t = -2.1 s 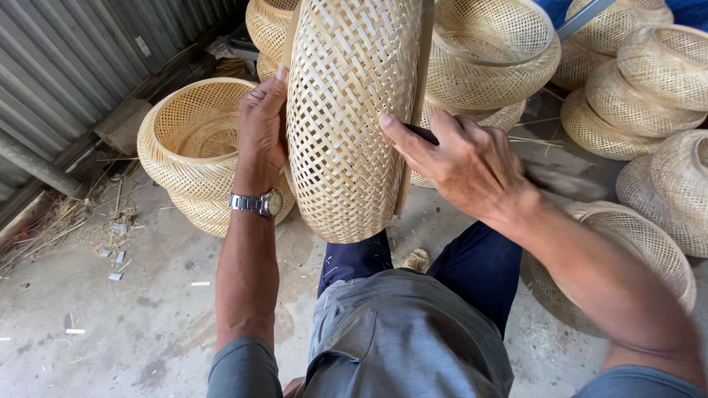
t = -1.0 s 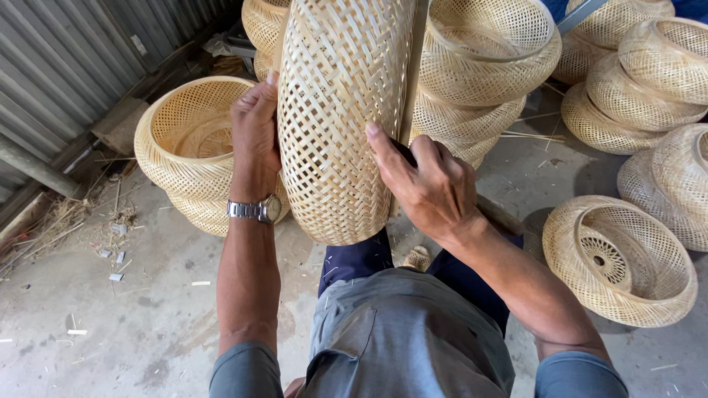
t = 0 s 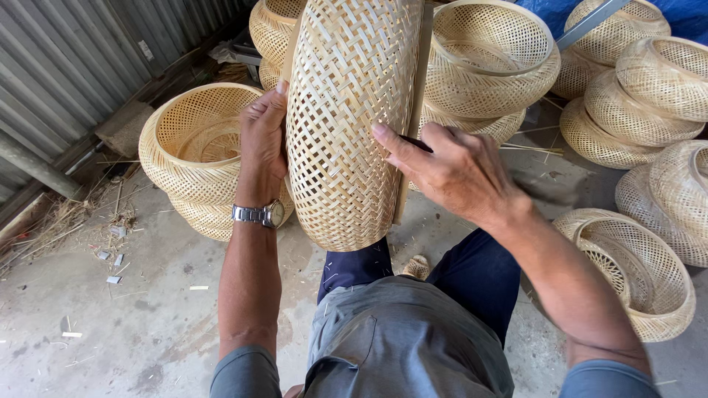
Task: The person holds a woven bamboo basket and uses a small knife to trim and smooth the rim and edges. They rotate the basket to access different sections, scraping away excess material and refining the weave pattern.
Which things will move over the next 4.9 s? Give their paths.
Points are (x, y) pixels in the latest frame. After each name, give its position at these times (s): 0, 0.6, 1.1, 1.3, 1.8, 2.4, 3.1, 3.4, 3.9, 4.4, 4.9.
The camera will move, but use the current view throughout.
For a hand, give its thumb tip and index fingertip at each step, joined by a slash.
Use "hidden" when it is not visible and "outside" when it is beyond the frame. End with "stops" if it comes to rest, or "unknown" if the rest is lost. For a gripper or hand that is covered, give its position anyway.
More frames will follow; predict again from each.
knife with wooden handle: (498, 172) (531, 155) (536, 125) (542, 120) (523, 155) (476, 171) (465, 169) (465, 174) (471, 181) (436, 176) (424, 173)
left hand: (281, 87)/(297, 90) (280, 82)/(297, 85) (283, 73)/(298, 79) (282, 72)/(298, 78) (277, 70)/(295, 73) (287, 66)/(303, 67) (287, 48)/(304, 56) (289, 48)/(306, 57) (283, 57)/(300, 65) (272, 62)/(289, 66) (274, 62)/(292, 70)
right hand: (396, 159)/(372, 129) (418, 136)/(379, 108) (416, 117)/(383, 95) (418, 112)/(388, 90) (407, 130)/(393, 78) (384, 167)/(362, 120) (409, 160)/(417, 100) (399, 164)/(402, 104) (390, 159)/(380, 127) (388, 166)/(395, 113) (381, 163)/(383, 111)

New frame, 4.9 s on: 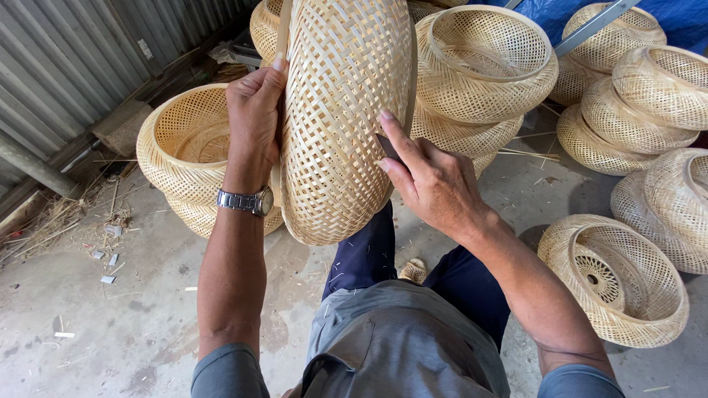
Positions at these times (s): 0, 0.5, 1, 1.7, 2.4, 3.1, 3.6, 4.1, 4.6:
woven bamboo basket: (345, 113) (345, 114) (345, 113) (328, 111) (327, 98) (337, 87) (334, 91) (338, 93) (350, 93)
knife with wooden handle: (426, 175) (440, 195) (433, 193) (486, 168) (442, 220) (426, 223) (431, 182) (445, 180) (449, 173)
left hand: (277, 62)/(295, 70) (277, 66)/(294, 76) (282, 63)/(297, 76) (260, 70)/(275, 76) (239, 65)/(262, 68) (230, 77)/(253, 74) (227, 81)/(258, 81) (232, 84)/(260, 84) (243, 72)/(269, 76)
right hand: (382, 164)/(386, 112) (389, 163)/(383, 133) (399, 158)/(402, 127) (476, 145)/(486, 129) (422, 159)/(436, 127) (383, 214)/(391, 160) (360, 180)/(350, 114) (365, 171)/(339, 142) (392, 158)/(378, 141)

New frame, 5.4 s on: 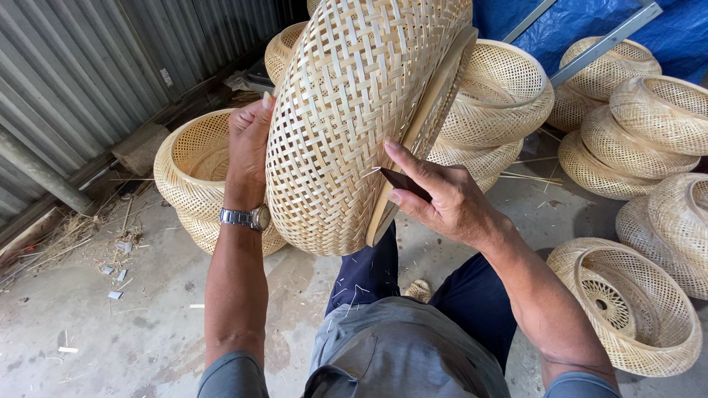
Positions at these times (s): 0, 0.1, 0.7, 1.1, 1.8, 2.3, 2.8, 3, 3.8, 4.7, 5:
woven bamboo basket: (363, 122) (363, 122) (363, 123) (363, 125) (357, 117) (360, 116) (344, 120) (334, 123) (360, 121) (377, 133) (378, 135)
knife with wooden handle: (431, 197) (431, 197) (428, 202) (452, 198) (442, 227) (434, 232) (444, 216) (460, 215) (436, 208) (459, 207) (465, 209)
left hand: (265, 97)/(289, 103) (266, 98)/(291, 103) (269, 99)/(292, 103) (270, 100)/(292, 105) (276, 109)/(296, 113) (290, 120)/(309, 127) (287, 135)/(304, 146) (273, 138)/(290, 139) (284, 66)/(302, 71) (312, 58)/(329, 64) (312, 62)/(328, 67)
right hand: (390, 197)/(392, 144) (391, 198)/(391, 144) (383, 203)/(378, 155) (391, 178)/(392, 155) (414, 189)/(425, 148) (405, 177)/(418, 133) (432, 159)/(441, 129) (470, 159)/(469, 135) (419, 174)/(416, 171) (410, 198)/(417, 143) (399, 196)/(403, 138)

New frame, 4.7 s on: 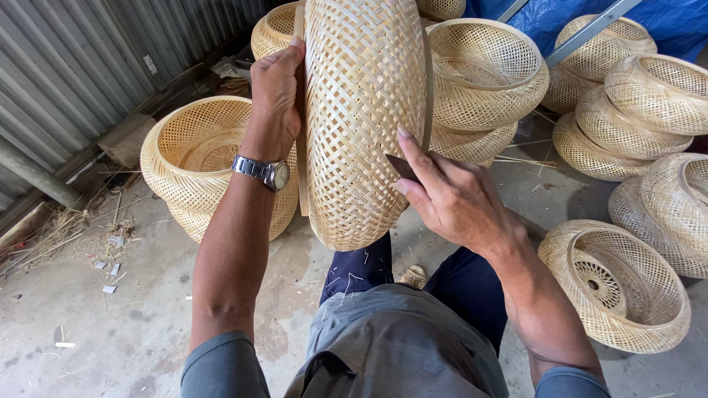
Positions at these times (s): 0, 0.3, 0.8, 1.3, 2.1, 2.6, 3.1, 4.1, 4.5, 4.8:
woven bamboo basket: (365, 119) (366, 122) (365, 125) (354, 125) (354, 135) (357, 144) (354, 130) (355, 108) (347, 101) (346, 92)
knife with wooden handle: (448, 193) (454, 195) (463, 197) (476, 178) (435, 221) (438, 204) (437, 166) (433, 200) (434, 247) (422, 259)
left hand: (294, 42)/(312, 48) (294, 46)/(311, 51) (299, 51)/(315, 58) (284, 56)/(301, 62) (284, 53)/(295, 48) (294, 38)/(303, 38) (262, 111)/(302, 112) (291, 118)/(311, 123) (273, 81)/(295, 84) (272, 68)/(297, 69)
right hand: (399, 186)/(403, 129) (387, 185)/(388, 124) (387, 185)/(366, 149) (463, 127)/(467, 93) (424, 187)/(415, 185) (427, 171)/(422, 173) (424, 121)/(418, 125) (426, 146)/(418, 165) (430, 199)/(419, 205) (407, 226)/(401, 229)

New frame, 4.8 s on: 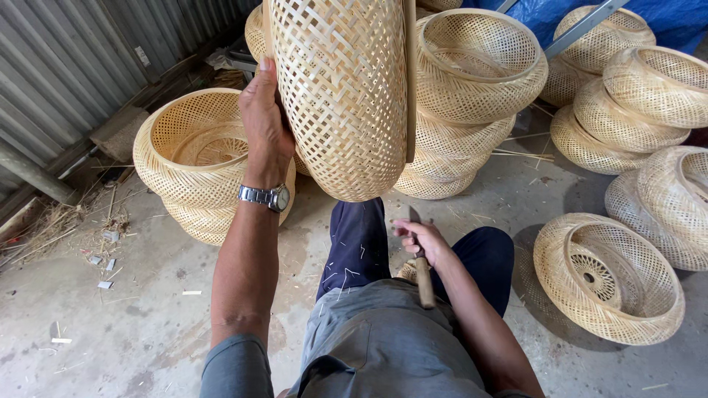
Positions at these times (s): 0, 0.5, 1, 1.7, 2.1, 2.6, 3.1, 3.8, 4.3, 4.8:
woven bamboo basket: (341, 88) (349, 52) (353, 40) (394, 67) (408, 81) (396, 100) (372, 172) (372, 175) (370, 173) (446, 160)
knife with wooden handle: (420, 256) hidden hidden (465, 211) (445, 242) (459, 241) (488, 252) (486, 252) (487, 254) (557, 262)
left hand: (263, 63)/(289, 63) (271, 26)/(296, 24) (290, 40)/(309, 38) (358, 92)/(372, 111) (397, 99)/(408, 121) (469, 110)/(476, 105) (471, 130)/(471, 120) (423, 188)/(419, 165) (224, 218)/(248, 210) (297, 195)/(318, 185)
right hand: (405, 224)/(399, 226) (364, 206)/(375, 190) (351, 248)/(349, 233) (457, 170)/(449, 168) (433, 208)/(450, 185) (451, 213)/(472, 187) (477, 230)/(487, 196) (468, 223)/(482, 193) (469, 225)/(486, 196) (532, 228)/(580, 198)

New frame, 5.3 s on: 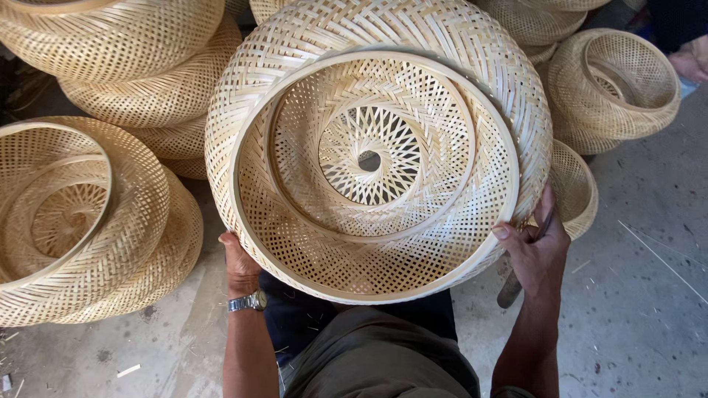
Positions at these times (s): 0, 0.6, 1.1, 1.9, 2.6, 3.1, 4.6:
woven bamboo basket: (376, 149) (386, 143) (370, 131) (364, 131) (367, 143) (369, 149) (395, 148)
knife with wooden handle: (527, 261) (545, 258) (566, 222) (552, 213) (525, 226) (518, 238) (511, 247)
left hand: (221, 238)/(247, 205) (225, 225)/(247, 190) (212, 232)/(233, 192) (216, 239)/(236, 197) (232, 224)/(248, 192) (241, 225)/(259, 199) (268, 255)/(251, 193)
right hand: (496, 222)/(543, 177) (512, 221)/(570, 174) (514, 182)/(582, 121) (509, 178)/(565, 111) (493, 186)/(532, 139) (488, 198)/(523, 156) (510, 209)/(519, 208)

